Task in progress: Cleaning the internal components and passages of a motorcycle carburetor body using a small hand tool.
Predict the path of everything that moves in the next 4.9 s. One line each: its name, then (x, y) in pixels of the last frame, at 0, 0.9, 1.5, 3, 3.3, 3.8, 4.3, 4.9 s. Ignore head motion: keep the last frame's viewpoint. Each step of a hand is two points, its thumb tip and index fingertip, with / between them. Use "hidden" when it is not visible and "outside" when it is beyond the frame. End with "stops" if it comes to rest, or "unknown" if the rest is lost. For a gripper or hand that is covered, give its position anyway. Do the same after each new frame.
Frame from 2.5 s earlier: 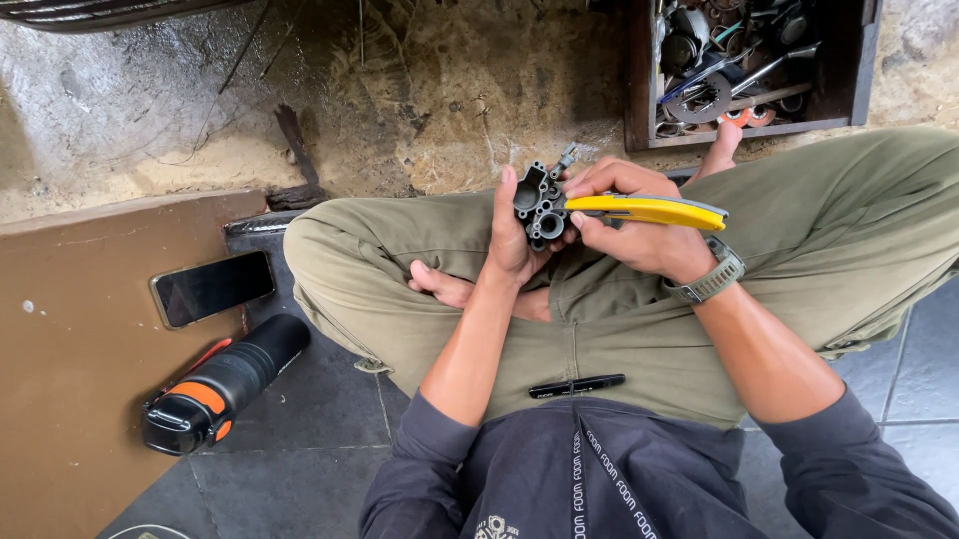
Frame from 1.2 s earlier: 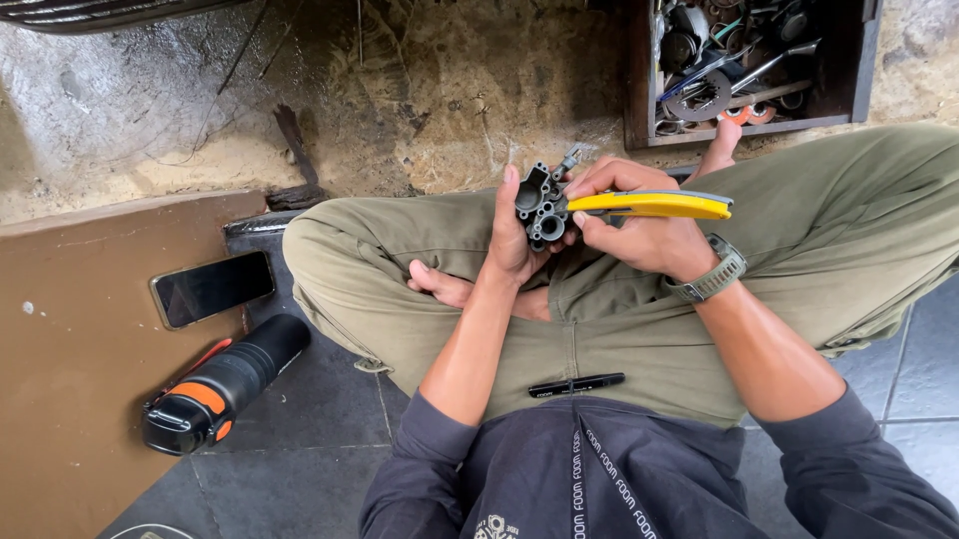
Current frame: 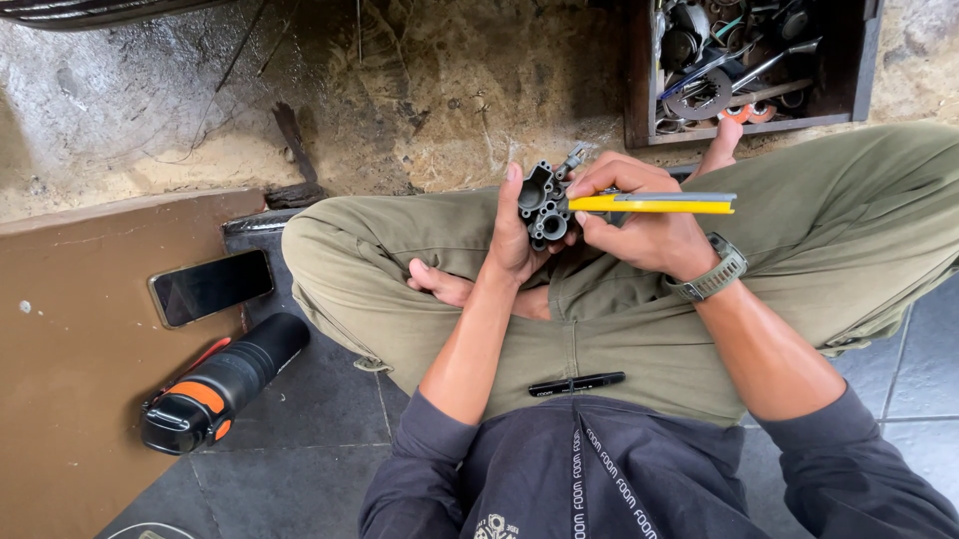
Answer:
yellow utility knife: (650, 204) (652, 200) (653, 199) (655, 197) (653, 195) (655, 216) (630, 233) (630, 235)
left hand: (500, 167)/(568, 177) (502, 168)/(570, 178) (503, 168)/(571, 180) (506, 168)/(572, 179) (506, 168)/(571, 178) (503, 163)/(565, 168) (506, 164)/(557, 159) (504, 168)/(555, 162)
right hand: (580, 213)/(579, 199) (579, 218)/(578, 204) (582, 212)/(580, 198) (582, 213)/(582, 197) (581, 212)/(582, 198) (582, 201)/(593, 185) (567, 209)/(585, 191) (565, 214)/(579, 194)

